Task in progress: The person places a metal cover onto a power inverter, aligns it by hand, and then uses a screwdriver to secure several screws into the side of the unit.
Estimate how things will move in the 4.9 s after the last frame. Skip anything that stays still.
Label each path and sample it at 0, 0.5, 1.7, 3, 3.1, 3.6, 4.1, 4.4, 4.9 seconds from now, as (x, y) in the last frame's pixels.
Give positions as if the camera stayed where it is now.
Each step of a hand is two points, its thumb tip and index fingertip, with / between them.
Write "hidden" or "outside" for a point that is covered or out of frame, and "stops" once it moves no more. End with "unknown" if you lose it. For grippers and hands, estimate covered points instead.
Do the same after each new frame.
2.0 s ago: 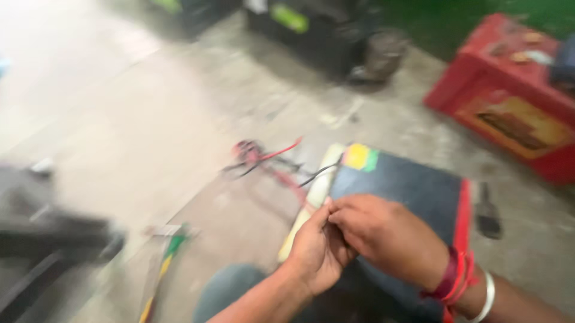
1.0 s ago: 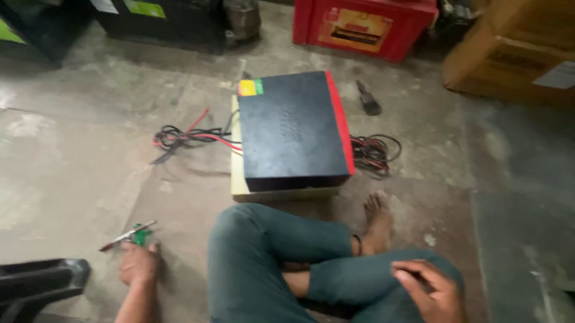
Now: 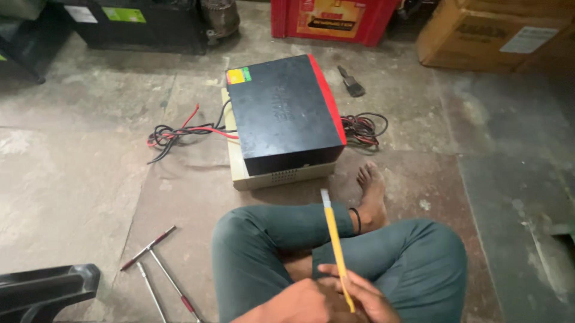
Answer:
yellow screwdriver with green handle: (341, 267) (376, 298) (343, 253) (337, 242) (338, 243) (336, 236) (332, 231) (330, 228) (326, 230)
left hand: (335, 322)/(349, 313) (334, 269)/(343, 256) (319, 184)/(325, 181) (309, 171)/(313, 174) (310, 172)/(313, 173) (311, 172)/(312, 171) (310, 167)/(313, 166) (312, 168)/(315, 166) (320, 182)/(325, 191)
right hand: (347, 269)/(322, 270) (387, 321)/(366, 308) (341, 254)/(331, 241) (339, 246)/(337, 229) (339, 245)/(336, 230) (335, 238)/(334, 222) (332, 234)/(328, 220) (331, 231)/(326, 225) (330, 228)/(320, 228)

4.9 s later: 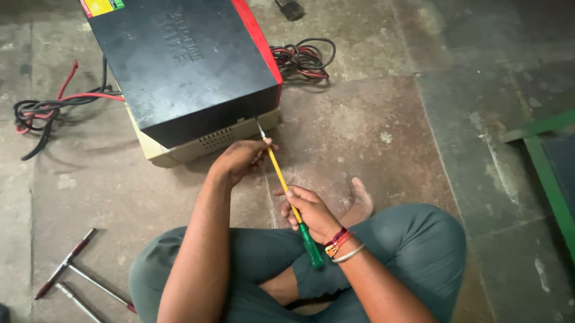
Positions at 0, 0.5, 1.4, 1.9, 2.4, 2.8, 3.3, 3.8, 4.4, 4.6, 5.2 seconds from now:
yellow screwdriver with green handle: (287, 190) (287, 191) (286, 193) (287, 189) (290, 198) (290, 194) (291, 203) (295, 226) (248, 229) (248, 231) (247, 224)
left hand: (265, 140)/(274, 149) (272, 145)/(275, 158) (277, 159)/(278, 168) (280, 160)/(273, 173) (279, 155)/(271, 172) (279, 154)/(276, 167) (241, 156)/(255, 148) (240, 164)/(247, 168) (192, 161)/(202, 154) (187, 156)/(196, 150) (195, 175)/(195, 154)
right hand: (288, 193)/(276, 195) (288, 190)/(279, 194) (287, 191)/(280, 193) (285, 193)/(283, 193) (302, 215)/(278, 220) (304, 215)/(282, 215) (301, 215)/(281, 213) (305, 251)/(283, 246) (265, 259)/(255, 248) stops

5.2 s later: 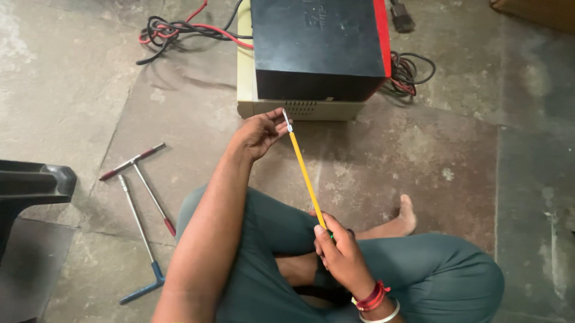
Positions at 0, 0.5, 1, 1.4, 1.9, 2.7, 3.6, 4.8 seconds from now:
left hand: (275, 130)/(283, 111) (278, 109)/(283, 119) (275, 114)/(281, 120) (272, 117)/(279, 115) (273, 109)/(279, 115) (271, 113)/(278, 113) (275, 119)/(288, 109) (276, 113)/(283, 116)

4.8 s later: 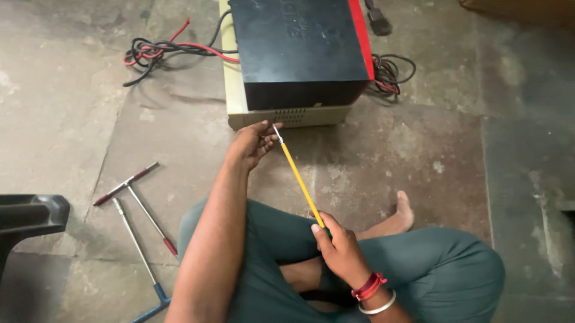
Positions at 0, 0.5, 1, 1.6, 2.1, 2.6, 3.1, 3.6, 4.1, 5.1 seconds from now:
yellow screwdriver with green handle: (308, 197) (307, 196) (304, 193) (302, 192) (293, 190) stops
left hand: (265, 121)/(272, 123) (266, 118)/(269, 122) (265, 116)/(271, 119) (267, 115)/(271, 118) (267, 113)/(276, 113) (269, 112)/(277, 112) (275, 124)/(282, 134) (283, 134)/(278, 147) (286, 139)/(285, 151) (289, 139)/(282, 154)
right hand: (315, 227)/(313, 214) (315, 225)/(317, 211) (314, 225)/(313, 212) (307, 224)/(304, 210) (298, 216)/(285, 210) (297, 213)/(285, 206) (295, 209)/(290, 217) (293, 199)/(285, 206) (291, 197)/(278, 202) (297, 208)/(280, 213)

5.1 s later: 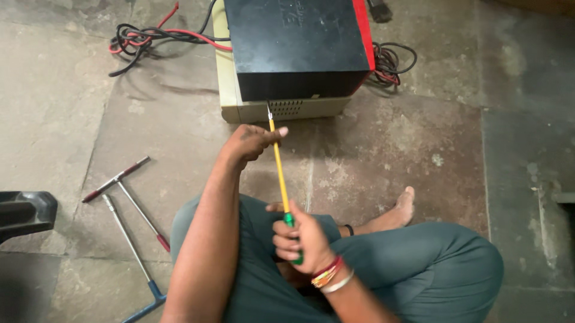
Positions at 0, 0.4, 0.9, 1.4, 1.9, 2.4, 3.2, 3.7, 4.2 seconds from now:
yellow screwdriver with green handle: (283, 184) (284, 182) (282, 179) (275, 178) (294, 176) (299, 197) (298, 177) stops
black inverter with red front: (298, 38) (298, 38) (298, 38) (298, 38) (298, 38) (298, 38) outside outside outside
left hand: (282, 132)/(274, 147) (277, 126)/(276, 139) (273, 120)/(271, 135) (236, 94)/(229, 94) (226, 97)/(233, 88) (238, 101)/(244, 100) (263, 98)/(267, 108) (200, 21)/(205, 26) (205, 21)/(215, 28)
right hand: (291, 203)/(273, 209) (293, 197)/(274, 205) (286, 193)/(273, 203) (277, 187)/(269, 201) (299, 184)/(295, 197) (311, 195)/(311, 188) outside outside (378, 20)/(383, 28)

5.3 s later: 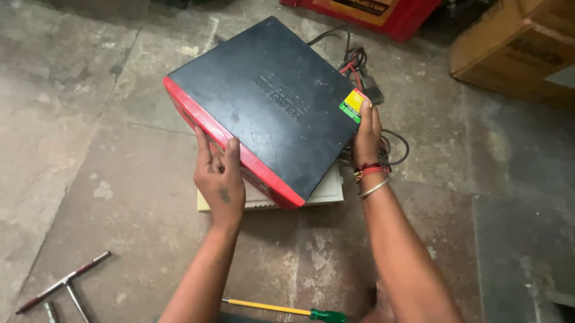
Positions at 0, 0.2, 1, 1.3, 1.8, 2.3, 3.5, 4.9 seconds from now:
yellow screwdriver with green handle: (284, 309) (284, 309) outside outside outside outside outside outside
black inverter with red front: (270, 109) (266, 97) (280, 141) stops
left hand: (229, 144)/(200, 129) (210, 104)/(183, 83) (233, 245)/(246, 235) (242, 232)/(260, 227) (258, 222)/(270, 209) (260, 227)/(268, 211) (263, 219)/(278, 218) (271, 233)/(277, 224)
right hand: (367, 104)/(357, 96) (360, 115)/(361, 112) (317, 318)/(317, 308) outside outside outside outside outside

